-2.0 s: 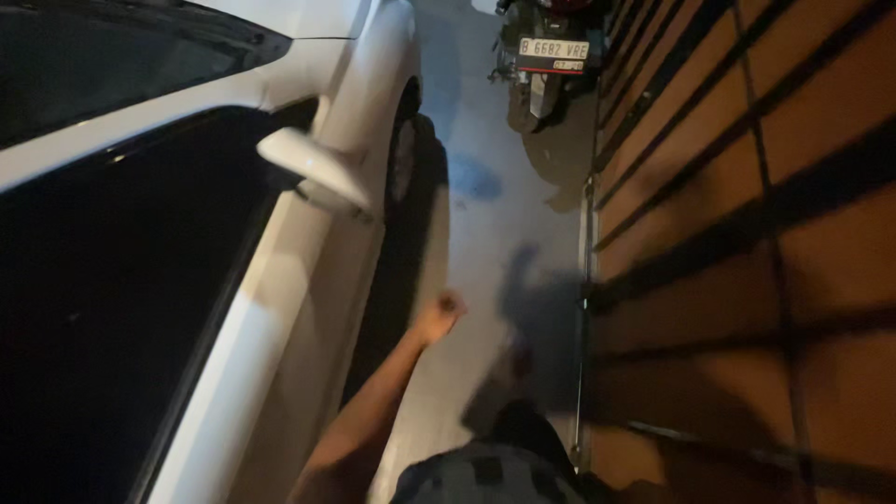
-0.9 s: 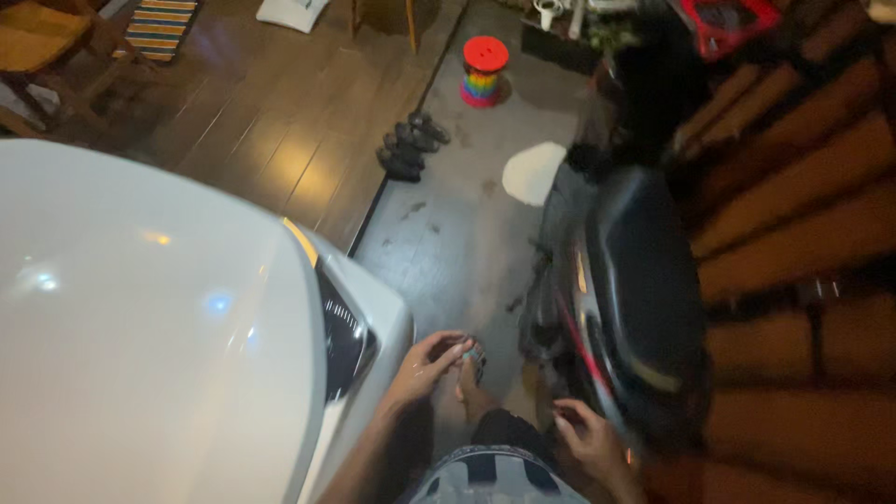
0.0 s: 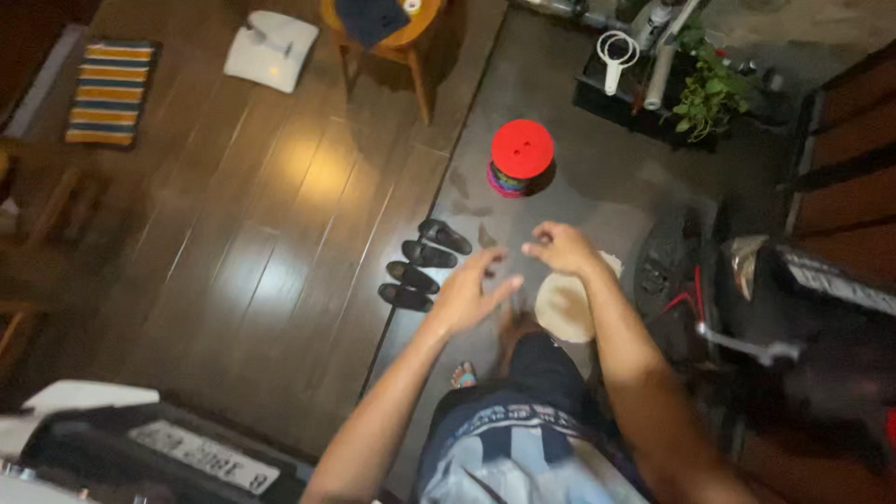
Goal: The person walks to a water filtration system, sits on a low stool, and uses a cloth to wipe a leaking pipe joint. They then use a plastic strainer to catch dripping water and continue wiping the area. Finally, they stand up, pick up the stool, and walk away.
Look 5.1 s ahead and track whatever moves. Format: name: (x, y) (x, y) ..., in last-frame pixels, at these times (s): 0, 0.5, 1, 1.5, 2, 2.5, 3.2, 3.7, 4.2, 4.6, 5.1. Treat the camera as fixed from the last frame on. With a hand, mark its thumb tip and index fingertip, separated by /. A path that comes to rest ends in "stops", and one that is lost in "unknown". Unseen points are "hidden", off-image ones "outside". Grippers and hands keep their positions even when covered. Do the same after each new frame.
dark blue cloth: (370, 17) (370, 17) (364, 39) (414, 55) (554, 34) (552, 60) (539, 60) (552, 26) (478, 33) (393, 39) (393, 39)
left hand: (512, 285)/(497, 254) (450, 123)/(431, 124) (401, 37)/(370, 44) (420, 49)/(407, 43) (549, 50)/(545, 41) (553, 50)/(547, 50) (526, 55)/(531, 58) (537, 57)/(519, 48) (454, 50)/(443, 40) (412, 54)/(385, 34) (457, 24)/(446, 9)
right hand: (519, 248)/(533, 232) (527, 86)/(534, 78) (558, 80)/(565, 84) (530, 59)/(530, 62) (552, 32)/(545, 30) (561, 52)/(557, 46) (556, 70)/(556, 65) (553, 28)/(561, 7) (550, 19)/(553, 2) (555, 72)/(561, 47) (567, 87)/(560, 97)

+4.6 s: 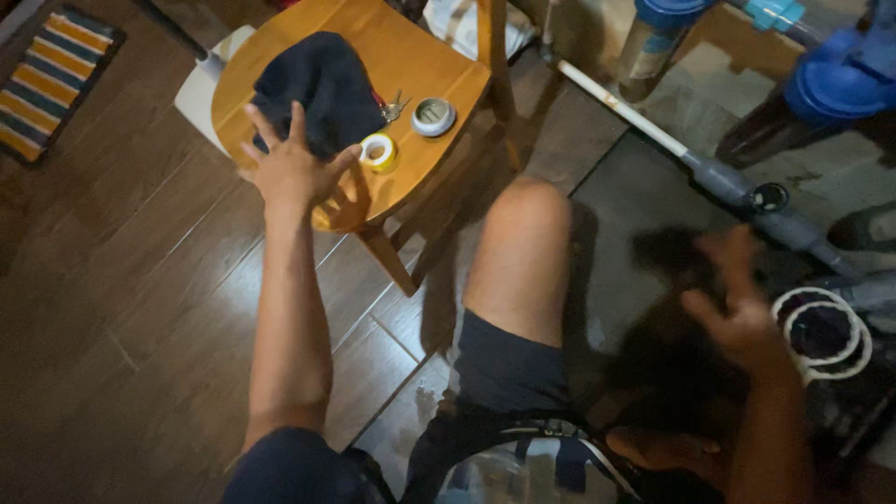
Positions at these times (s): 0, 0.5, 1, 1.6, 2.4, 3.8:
round gray pipe cap: (433, 116) (459, 88) (767, 281) (775, 208) (751, 209) (753, 199)
left hand: (352, 146)/(292, 90) (476, 106)/(463, 63) (758, 307)/(829, 244) (701, 370)/(714, 321) (744, 328)/(762, 267) (743, 287)/(729, 273)
right hand: (685, 295)/(728, 236) (706, 387)/(674, 370) (797, 298)/(765, 260) (753, 220)/(790, 190) (740, 229)/(767, 195) (731, 218)/(768, 206)

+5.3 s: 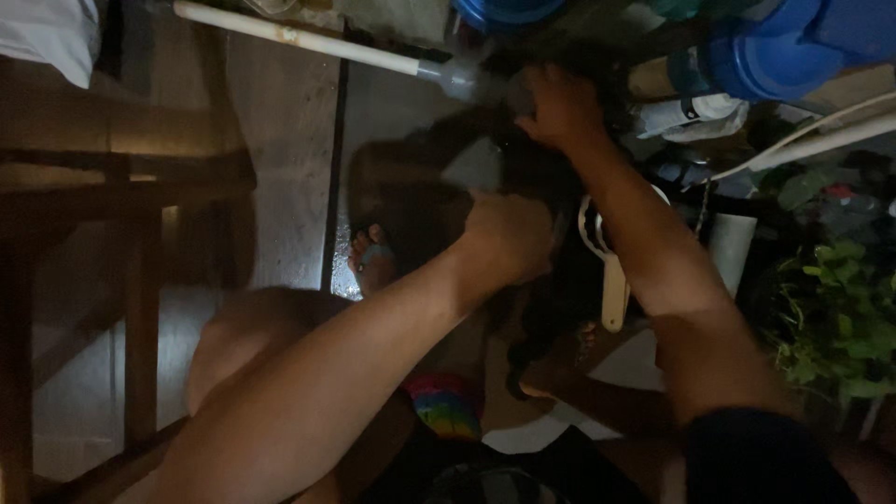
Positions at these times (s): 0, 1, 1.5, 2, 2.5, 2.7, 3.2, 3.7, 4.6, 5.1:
round gray pipe cap: (521, 94) (523, 94) (531, 98) (542, 103) (542, 103) (542, 103) (542, 103) (542, 103) (529, 102) (527, 101)
long red-handled screwdriver: hidden hidden hidden (732, 289) (696, 306) (700, 318) (625, 199) (625, 181) (605, 179) (567, 197)
left hand: (544, 269)/(522, 241) (540, 258)/(515, 231) (526, 264)/(504, 232) (507, 275)/(494, 210) (495, 282)/(479, 225) (496, 271)/(475, 202) (486, 152)/(443, 128) (451, 114)/(438, 72) (462, 111)/(433, 61) (452, 113)/(438, 67)
right hand: (518, 116)/(539, 78) (522, 99)/(529, 76) (503, 95)/(510, 81) (662, 274)/(676, 283) (648, 313)/(665, 321) (645, 310)/(659, 315) (615, 221)/(638, 210) (615, 220)/(635, 206) (605, 233)/(621, 227) (542, 259)/(553, 261)

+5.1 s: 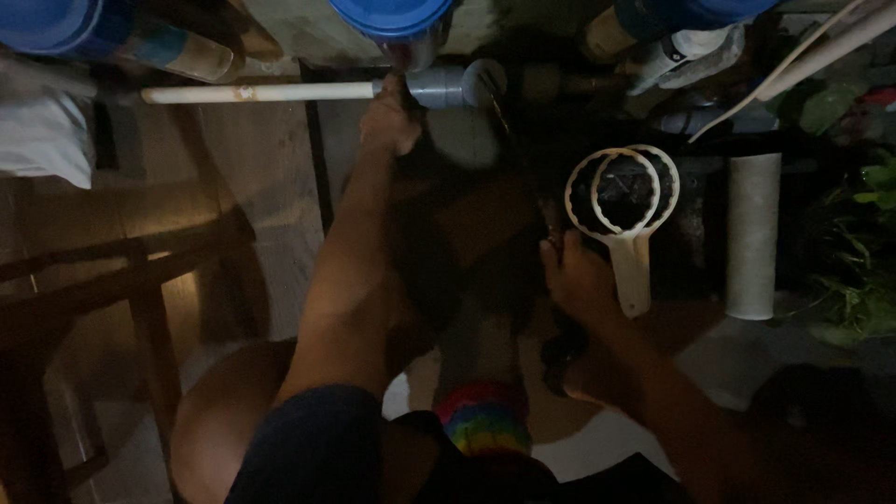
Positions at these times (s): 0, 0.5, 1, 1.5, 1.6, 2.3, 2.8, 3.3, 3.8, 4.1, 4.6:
long red-handled screwdriver: (529, 175) (447, 194) (381, 131) (460, 219) (486, 192) (624, 83) (447, 206) (423, 202) (378, 155) (367, 148) (339, 71)
left hand: (418, 115)/(393, 72) (407, 101)/(405, 87) (400, 109)/(397, 104) (401, 116)/(397, 103) (408, 118)/(395, 94) (438, 116)/(385, 69) (352, 136)/(330, 75) (342, 136)/(336, 77) (308, 126)/(305, 78) (310, 126)/(297, 75) (304, 110)/(292, 88)
right hand: (544, 245)/(560, 244) (402, 226)/(397, 246) (318, 194)/(314, 203) (446, 283)/(440, 267) (531, 267)/(536, 255) (662, 109)/(679, 93) (423, 249)/(423, 261) (392, 229)/(389, 234) (340, 155)/(330, 162) (329, 136)/(314, 145) (271, 38)/(256, 41)

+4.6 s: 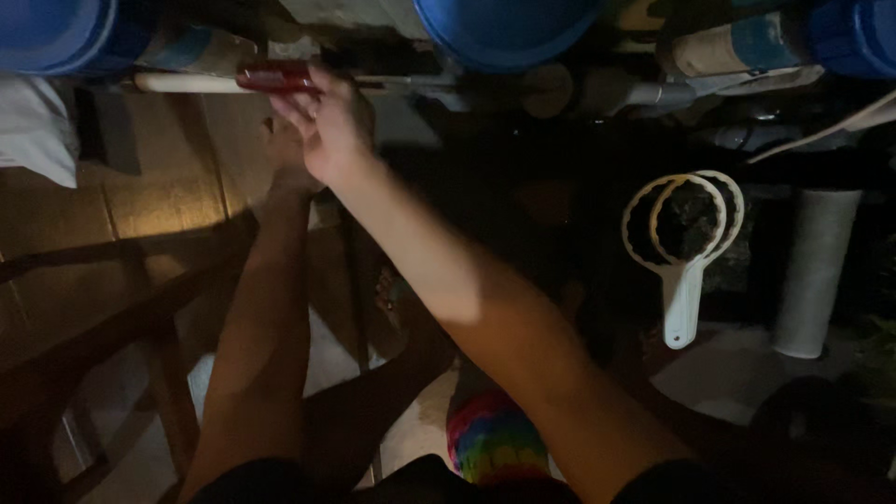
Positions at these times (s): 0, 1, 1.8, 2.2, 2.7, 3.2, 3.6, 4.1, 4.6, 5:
long red-handled screwdriver: (385, 81) (715, 158) (657, 84) (654, 85) (634, 118) (639, 139) (622, 149) (604, 157) (620, 154) (712, 213)
left hand: (327, 108)/(313, 81) (485, 131)/(434, 66) (522, 125)/(460, 59) (530, 118)/(509, 61) (529, 115)/(504, 59) (530, 118)/(506, 62) (532, 117)/(504, 60) (526, 120)/(499, 63) (526, 115)/(493, 63) (516, 144)/(489, 81)
right hand: (310, 41)/(291, 42) (787, 196)/(799, 172) (726, 99)/(746, 64) (710, 106)/(737, 87) (694, 153)/(719, 148) (692, 179)/(718, 171) (674, 202)/(696, 183) (650, 220)/(671, 219) (667, 216)/(692, 196) (732, 282)/(747, 280)

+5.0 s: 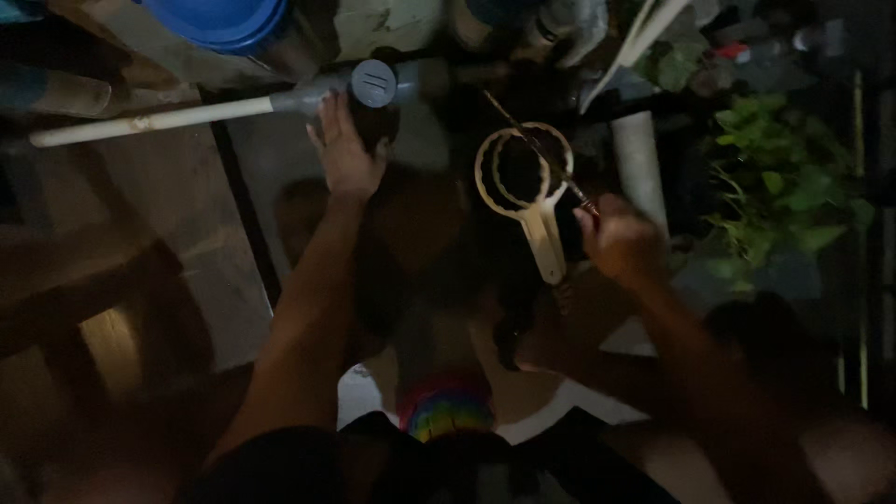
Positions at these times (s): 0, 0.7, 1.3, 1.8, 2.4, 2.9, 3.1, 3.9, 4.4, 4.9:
long red-handled screwdriver: (546, 160) (574, 184) (571, 212) stops
white plastic ring filter wrench: (529, 206) (529, 206) (452, 155) (305, 95) (303, 75) (273, 70) (245, 46) (328, 25) (244, 53) (261, 53)
left hand: (384, 142)/(340, 92) (296, 202)/(228, 136) (248, 60)/(166, 4) (228, 12)/outside (215, 5)/outside (191, 0)/outside outside (235, 47)/(265, 66) (185, 12)/outside (200, 3)/outside
right hand: (581, 215)/(596, 211) (547, 224)/(570, 209) (451, 189)/(460, 165) (300, 100)/(290, 90) (304, 85)/(288, 76) (287, 95)/(282, 82) (258, 75)/(254, 64) (360, 37)/(357, 44) (229, 72)/(225, 61) (260, 80)/(259, 84)

